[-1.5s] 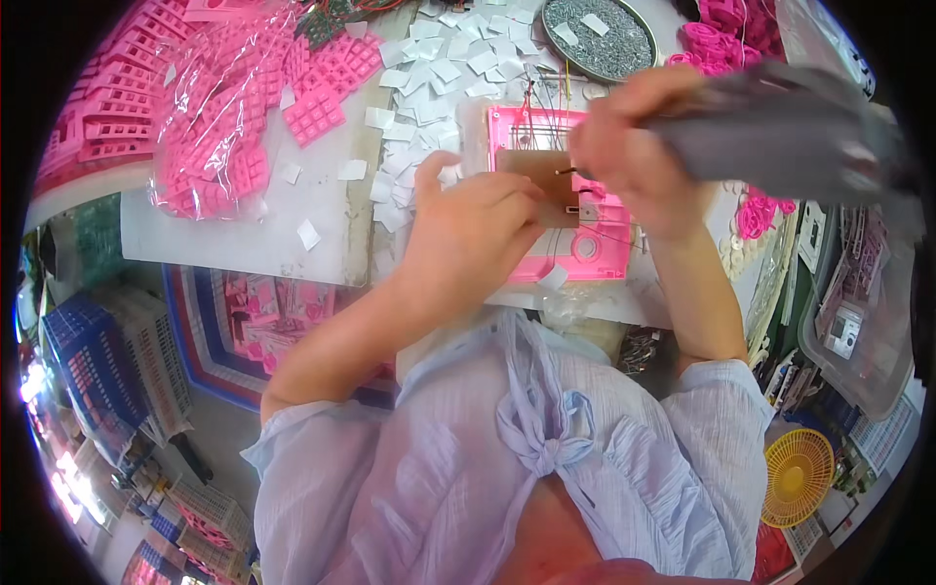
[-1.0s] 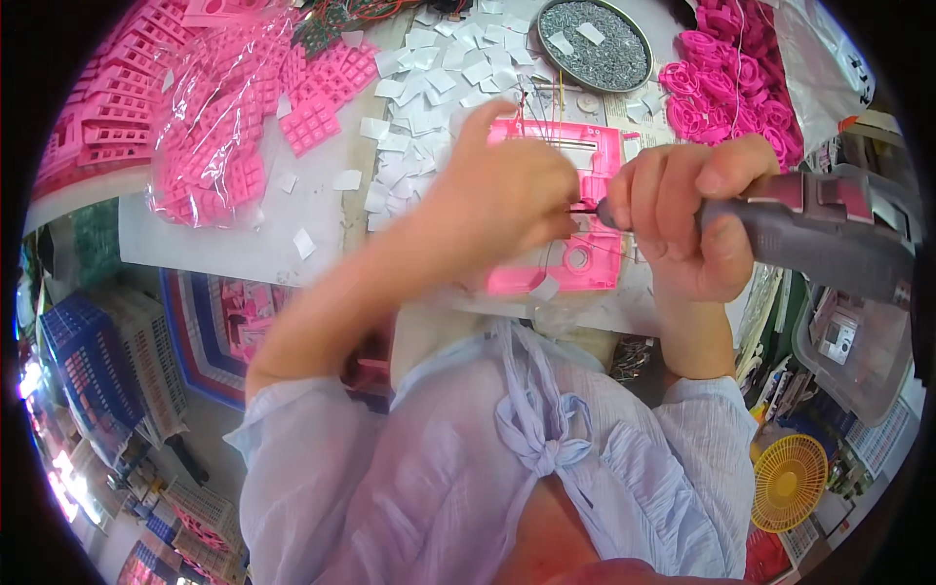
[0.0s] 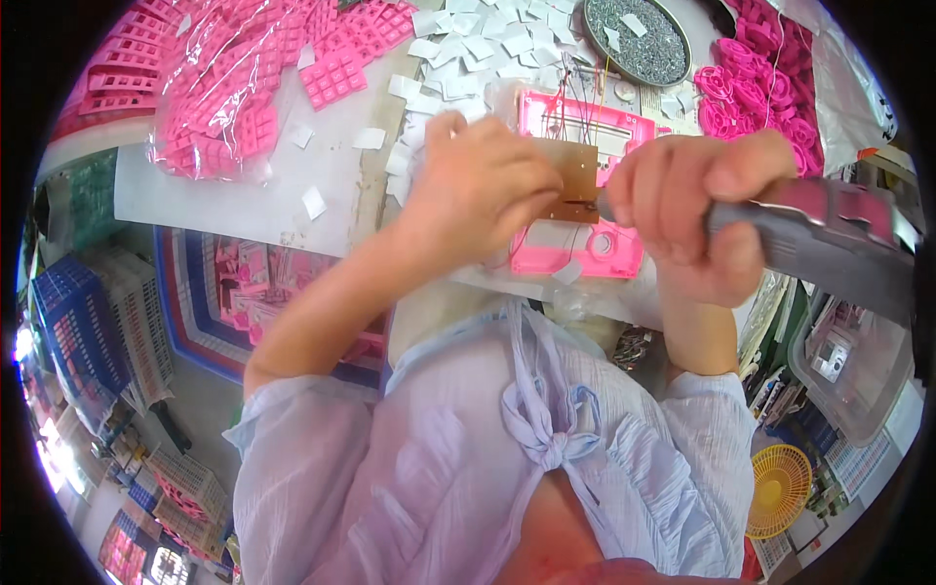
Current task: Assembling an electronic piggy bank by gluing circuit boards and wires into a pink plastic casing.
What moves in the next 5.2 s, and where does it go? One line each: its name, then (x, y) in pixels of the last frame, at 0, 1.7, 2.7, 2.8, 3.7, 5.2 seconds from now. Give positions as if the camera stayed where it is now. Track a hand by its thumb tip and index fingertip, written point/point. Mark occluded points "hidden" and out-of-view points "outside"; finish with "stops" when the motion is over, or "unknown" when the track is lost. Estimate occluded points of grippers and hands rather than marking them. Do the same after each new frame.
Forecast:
gray electric screwdriver: (790, 234) (825, 114) (825, 114) (825, 114) hidden hidden
left hand: (544, 195)/(546, 188) (544, 210)/(544, 209) (537, 220)/(543, 218) (531, 218)/(535, 214) (541, 222)/(542, 217) (546, 219)/(546, 201)
right hand: (702, 260)/(695, 178) (568, 218)/(564, 197) (578, 216)/(573, 204) (578, 214)/(572, 203) (575, 211)/(579, 191) (561, 256)/(562, 237)

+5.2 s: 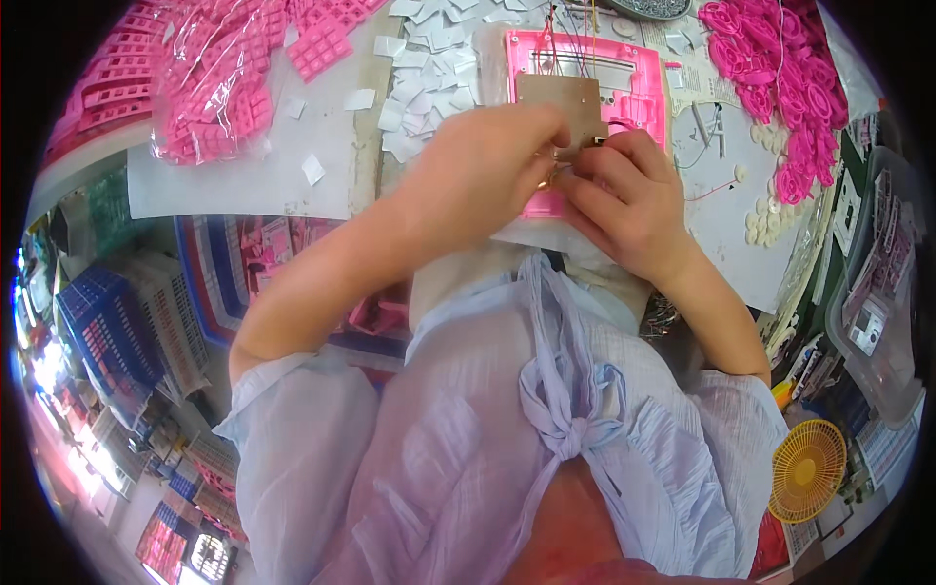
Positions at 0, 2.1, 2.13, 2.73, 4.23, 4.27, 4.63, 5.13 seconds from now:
left hand: (551, 160)/(549, 141) (597, 202)/(650, 115) (596, 198)/(648, 114) (595, 217)/(612, 191) (578, 223)/(597, 213) (577, 222)/(600, 213) (573, 233)/(623, 217) (582, 225)/(614, 204)
right hand: (573, 201)/(571, 178) (634, 209)/(627, 175) (635, 211)/(630, 181) (643, 228)/(642, 199) (629, 224)/(636, 208) (631, 224)/(638, 208) (653, 237)/(649, 209) (587, 59)/(602, 62)

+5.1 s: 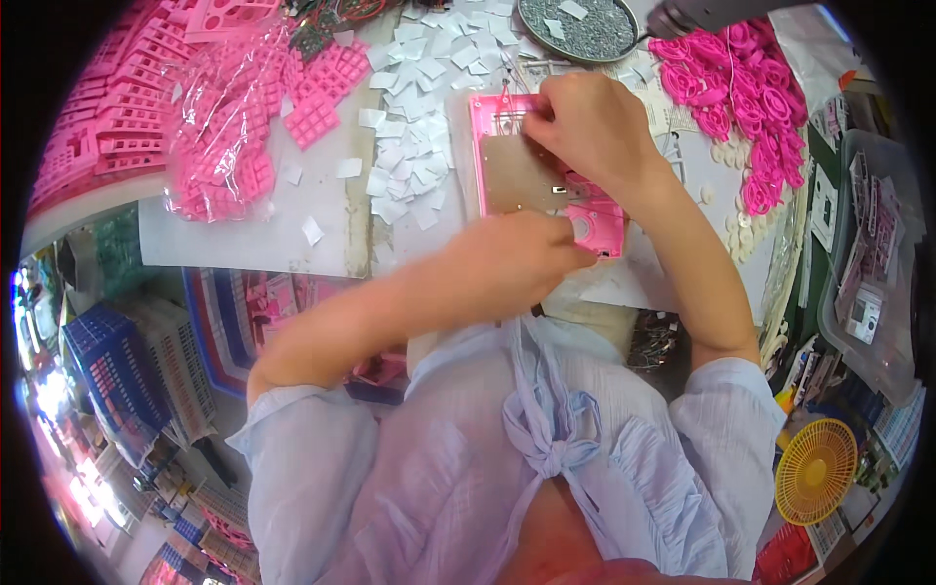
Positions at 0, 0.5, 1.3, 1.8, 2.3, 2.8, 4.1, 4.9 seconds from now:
left hand: (548, 268)/(577, 245) (517, 100)/(514, 84) (503, 103)/(516, 77) (509, 126)/(534, 106) (545, 139)/(548, 134) (553, 145)/(549, 135) (538, 126)/(529, 121) (510, 99)/(501, 90)
right hand: (540, 113)/(555, 113) (540, 168)/(531, 156) (535, 83)/(526, 73) (566, 150)/(568, 143) (574, 187)/(580, 180) (582, 181)/(591, 177) (584, 173)/(565, 147) (531, 99)/(534, 80)

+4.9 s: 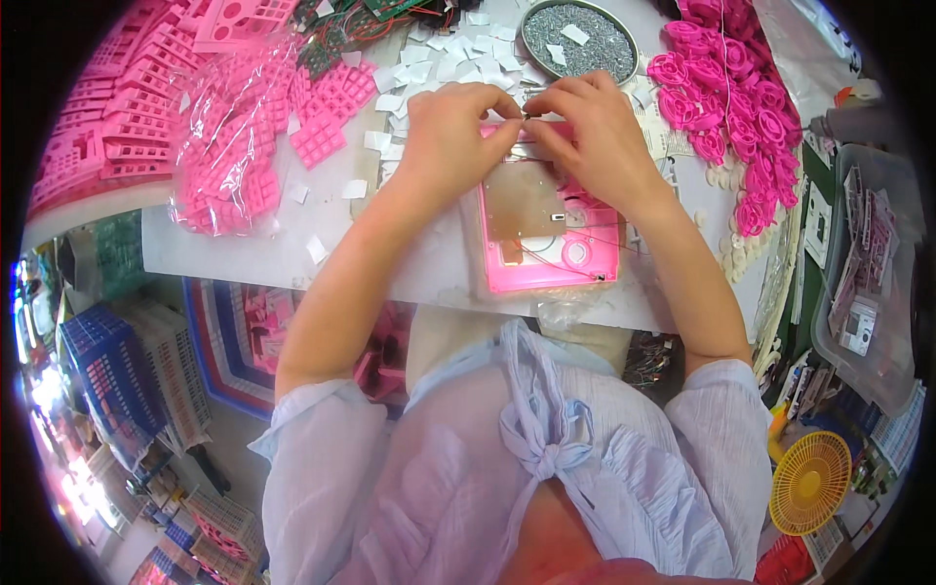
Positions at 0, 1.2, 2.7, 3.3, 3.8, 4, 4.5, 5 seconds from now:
gray electric screwdriver: (863, 123) (863, 123) (863, 123) (863, 123) (863, 123) (863, 123) (810, 59) (755, 12)
black plastic feeder module: hidden hidden (551, 169) (545, 202) (541, 217) (533, 222) (524, 221) (540, 208)
left hand: (514, 124)/(506, 115) (508, 178)/(508, 168) (514, 161)/(510, 151) (505, 179)/(510, 168) (513, 187)/(519, 177) (520, 183)/(514, 174) (522, 175)/(514, 166) (596, 56)/(585, 55)
right hand: (535, 126)/(539, 105) outside (574, 190)/(561, 144) (574, 222)/(548, 166) (568, 222)/(543, 188) (565, 221)/(549, 187) (561, 230)/(540, 179) unknown

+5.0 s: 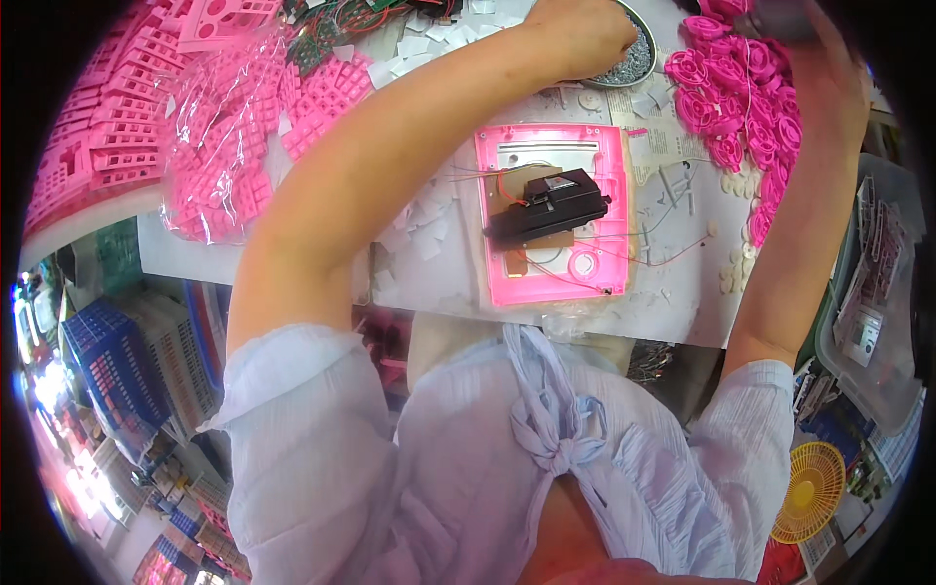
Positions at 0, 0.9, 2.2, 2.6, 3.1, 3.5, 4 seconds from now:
gray electric screwdriver: (787, 19) (815, 271) (749, 190) (854, 102) stops
black plastic feeder module: (547, 208) (564, 200) (555, 204) (564, 177) (558, 142) (552, 139) (549, 141)
left hand: (611, 49)/(599, 48) (546, 245)/(541, 234) (521, 244)/(513, 213) (511, 212)/(507, 167) (533, 216)/(519, 147) (536, 200)/(530, 145) (609, 49)/(601, 47)

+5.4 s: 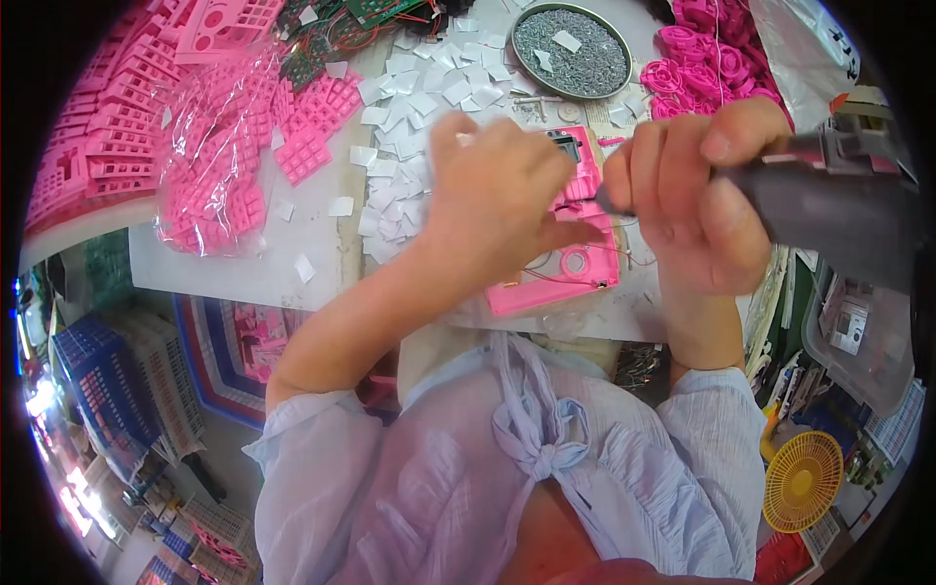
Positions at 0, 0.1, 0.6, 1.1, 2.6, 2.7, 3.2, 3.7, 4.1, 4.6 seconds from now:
gray electric screwdriver: (804, 193) (795, 159) (734, 100) (765, 21) stops
pink casing with circuit board: (553, 231) (548, 226) (552, 228) (305, 370) hidden hidden hidden hidden hidden hidden
empty pink casing panel: hidden hidden hidden hidden (236, 0) outside (630, 209) (555, 140) (531, 179) (518, 173)
magenta plastic ring piece: hidden hidden hidden (694, 149) (562, 228) (558, 228) (558, 227) (558, 225) (558, 225) hidden
printed piggy bank sticker sheet: hidden hidden hidden hidden hidden hidden hidden hidden (730, 273) (503, 220)
left hand: (569, 212)/(553, 186) (560, 185)/(549, 156) (545, 174)/(546, 143) (248, 364)/(233, 316) (234, 16)/(203, 13) (204, 12)/(184, 3) (405, 182)/(330, 45) (499, 195)/(486, 125) (484, 223)/(462, 152) (455, 245)/(418, 174)
right hand: (717, 198)/(716, 131) (701, 136)/(701, 88) (573, 90)/(591, 82) (704, 155)/(711, 156) (599, 224)/(594, 206) (601, 225)/(597, 206) (637, 307)/(627, 226) (790, 215)/(805, 219) (787, 281)/(791, 250) (563, 245)/(551, 174)

